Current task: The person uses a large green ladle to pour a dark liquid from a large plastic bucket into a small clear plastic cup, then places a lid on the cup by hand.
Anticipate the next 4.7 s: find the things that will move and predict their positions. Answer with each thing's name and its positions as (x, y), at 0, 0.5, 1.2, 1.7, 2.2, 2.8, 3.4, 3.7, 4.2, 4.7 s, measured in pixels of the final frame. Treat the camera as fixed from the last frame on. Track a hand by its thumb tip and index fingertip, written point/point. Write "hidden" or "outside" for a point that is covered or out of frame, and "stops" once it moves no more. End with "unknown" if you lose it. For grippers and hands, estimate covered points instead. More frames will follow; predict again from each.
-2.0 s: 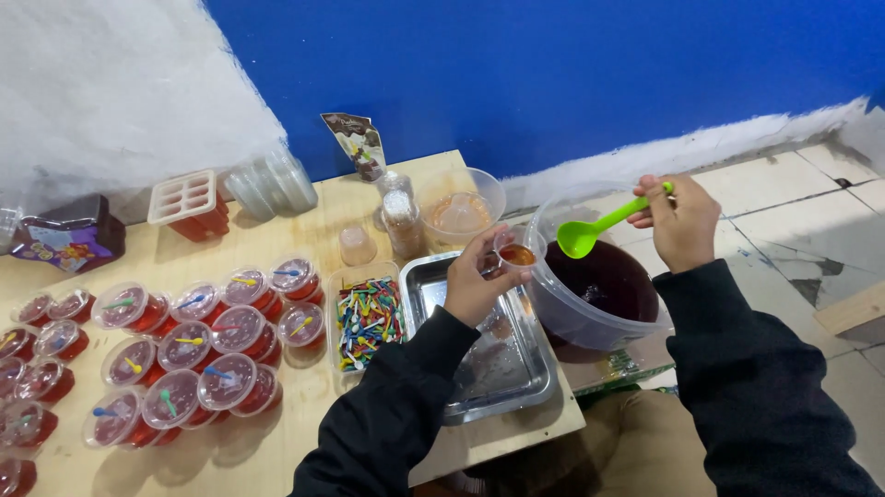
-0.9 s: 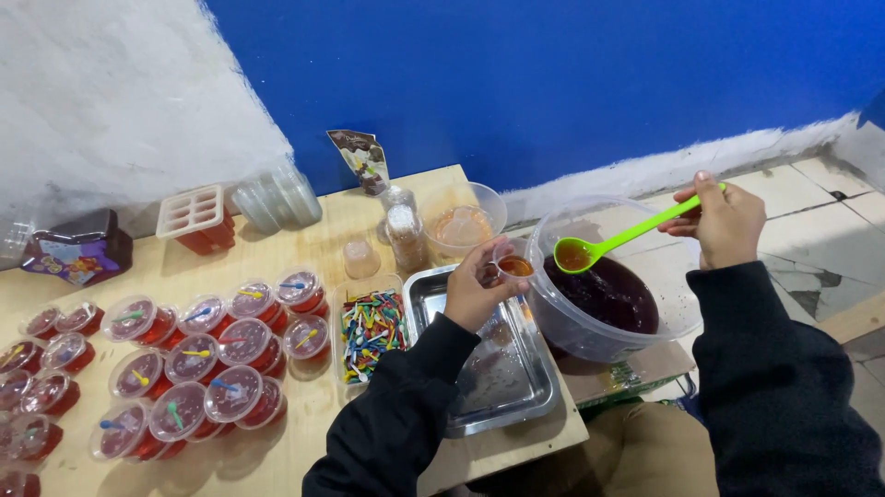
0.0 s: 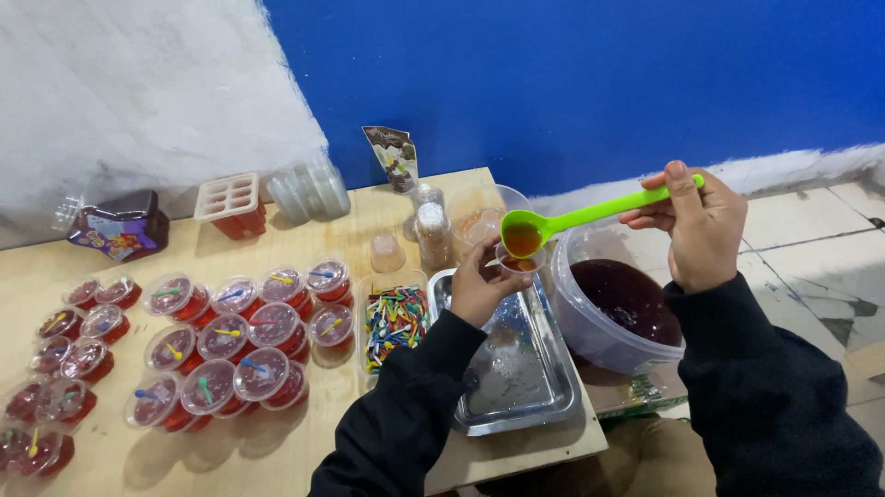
green plastic ladle: (588, 215) (578, 215) (641, 206) (646, 252) (633, 273) (662, 249) (621, 220) (588, 218) (573, 218) (573, 221)
small clear plastic cup: (519, 262) (515, 258) (528, 264) (541, 276) (541, 276) (535, 273) (526, 268) (517, 263) stops
left hand: (532, 282)/(502, 235) (528, 278)/(499, 232) (539, 286)/(517, 240) (554, 300)/(535, 252) (556, 300)/(532, 250) (548, 298)/(529, 250) (538, 292)/(514, 243) (531, 285)/(502, 234) (524, 279)/(494, 233) (524, 281)/(494, 235)
right hand: (673, 163)/(648, 184) (672, 179)/(640, 195) (758, 172)/(717, 189) (698, 209)/(685, 221) (665, 228)/(656, 242) (744, 199)/(720, 219) (722, 152)/(691, 182) (677, 161)/(650, 186) (665, 183)/(636, 196) (676, 205)/(645, 215)

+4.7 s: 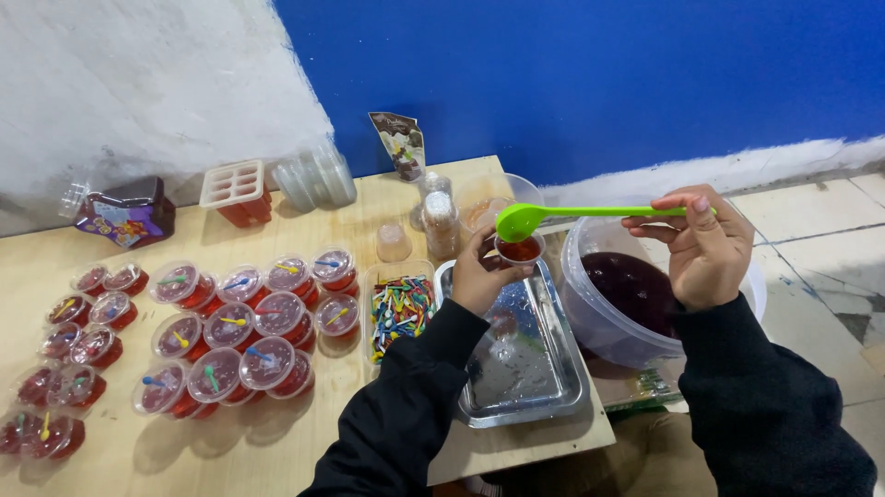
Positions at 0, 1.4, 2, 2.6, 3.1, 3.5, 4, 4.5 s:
green plastic ladle: (584, 211) (515, 346) (516, 354) stops
small clear plastic cup: (519, 250) (482, 285) (486, 289) (489, 301) stops
left hand: (531, 273)/(501, 225) (497, 305)/(468, 262) (499, 309)/(471, 266) (490, 314)/(468, 262) (499, 293)/(478, 235) (493, 226)/(490, 206) (486, 221)/(483, 210) (474, 215)/(468, 203)
right hand: (693, 195)/(660, 206) (510, 248)/(523, 237) (491, 254)/(495, 266) (490, 265)/(495, 282) (493, 249)/(499, 251) (505, 199)/(507, 197) (507, 211)/(508, 206) (494, 199)/(495, 197)

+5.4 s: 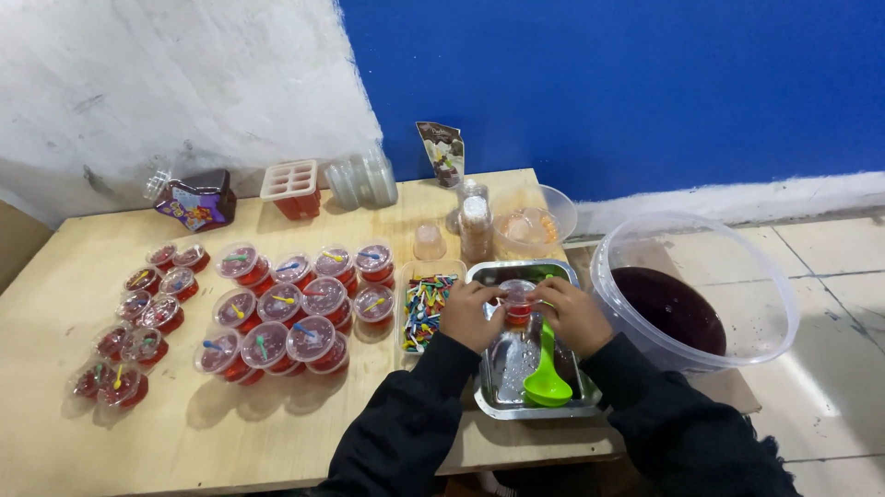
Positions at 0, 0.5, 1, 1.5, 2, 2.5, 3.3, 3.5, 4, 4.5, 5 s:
small clear plastic cup: (517, 309) (517, 309) (519, 311) (518, 312) (516, 307) (521, 290) (524, 287) stops
clear plastic cup lid: (516, 291) (515, 295) (517, 300) (517, 301) (516, 297) (521, 283) (525, 280) stops
left hand: (502, 306)/(503, 294) (503, 300)/(502, 296) (503, 297)/(495, 281) (507, 298)/(500, 289) (505, 295)/(498, 289) (504, 272)/(505, 268) (509, 270)/(511, 268) (510, 269)/(512, 267) (519, 272)/(514, 266) (524, 282)/(513, 264) (524, 282)/(514, 265)
right hand: (532, 305)/(531, 301) (528, 304)/(529, 300) (528, 287)/(522, 289) (529, 289)/(523, 290) (529, 287)/(524, 288) (538, 266)/(532, 280) (543, 252)/(535, 293) stops

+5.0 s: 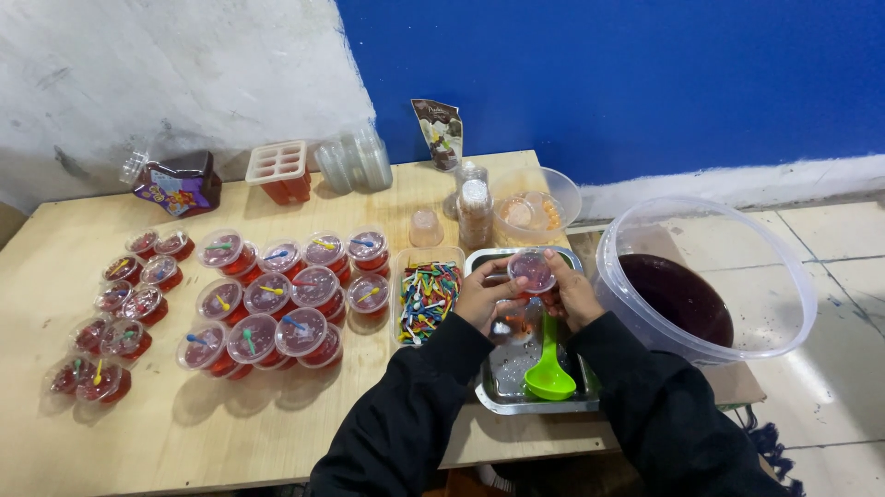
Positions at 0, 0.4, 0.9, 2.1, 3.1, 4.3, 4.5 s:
right hand: (547, 249)/(543, 287) (537, 244)/(538, 283) (536, 252)/(541, 283) (525, 261)/(526, 286) (529, 264)/(528, 284) (548, 243)/(534, 287) (553, 239)/(534, 287)

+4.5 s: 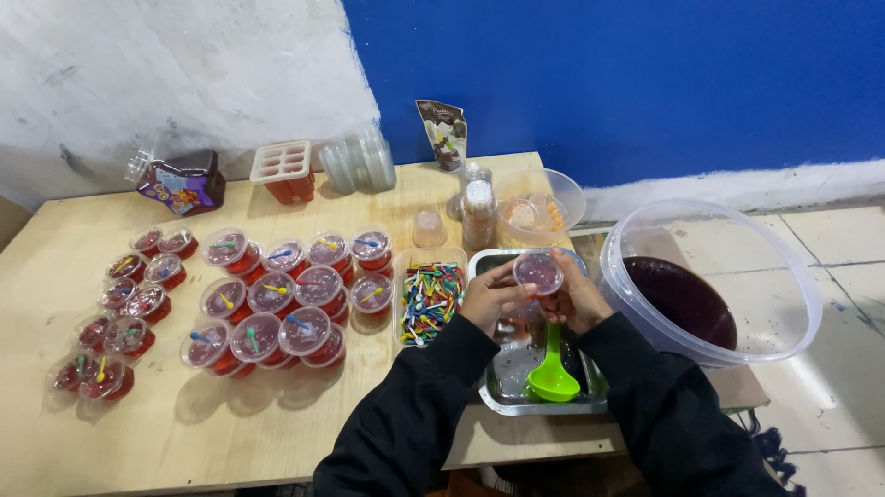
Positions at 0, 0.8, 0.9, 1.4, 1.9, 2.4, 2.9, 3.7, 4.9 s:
small clear plastic cup: (536, 277) (535, 283) (535, 283) (534, 287) (532, 291) (535, 287) (539, 280) (535, 282) (525, 296)
clear plastic cup lid: (538, 272) (536, 277) (537, 277) (536, 280) (533, 285) (536, 281) (540, 272) (537, 276) (525, 288)
left hand: (541, 287)/(527, 256) (523, 268)/(526, 258) (522, 268)/(525, 259) (520, 260)/(529, 261) (519, 263)/(527, 264) (521, 259)/(530, 265) (531, 270)/(528, 262) (518, 261)/(520, 258) (516, 291)/(513, 268)
right hand: (555, 240)/(536, 288) (547, 253)/(541, 286) (548, 254)/(542, 287) (544, 250)/(542, 286) (539, 254)/(540, 287) (541, 252)/(546, 283) (553, 250)/(550, 282) (545, 252)/(550, 281) (534, 273)/(535, 279)

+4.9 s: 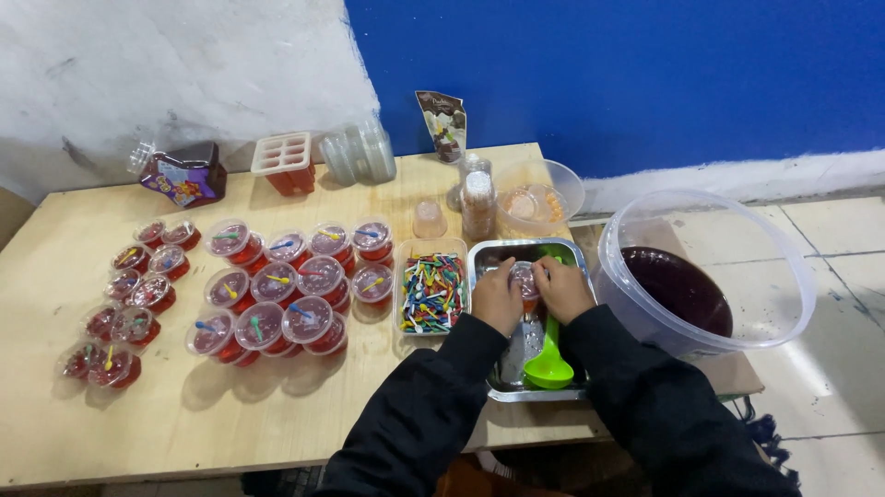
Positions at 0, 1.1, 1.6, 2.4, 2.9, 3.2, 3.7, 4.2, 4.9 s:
small clear plastic cup: (526, 287) (531, 289) (531, 289) (531, 289) (531, 289) (531, 289) (530, 291) (528, 291) (468, 270)
clear plastic cup lid: (526, 279) (530, 277) (530, 277) (530, 277) (530, 277) (530, 277) (528, 277) (527, 278) (468, 259)
tiny yellow plastic spoon: hidden hidden (451, 278) (532, 275) (535, 277) (534, 278) (529, 280) (528, 280) (467, 264)
left hand: (516, 282)/(513, 259) (449, 303)/(442, 296) (448, 298)/(448, 293) (525, 272)/(523, 268) (526, 273)/(525, 269) (524, 273)/(525, 269) (509, 275)/(511, 262) (515, 288)/(509, 275) (451, 287)/(438, 259)
right hand: (535, 264)/(535, 270) (456, 289)/(459, 286) (462, 289)/(464, 279) (539, 279)/(542, 278) (541, 283)/(545, 279) (542, 283)/(545, 279) (544, 278)/(545, 273) (546, 271)/(544, 266) (486, 259)/(486, 252)

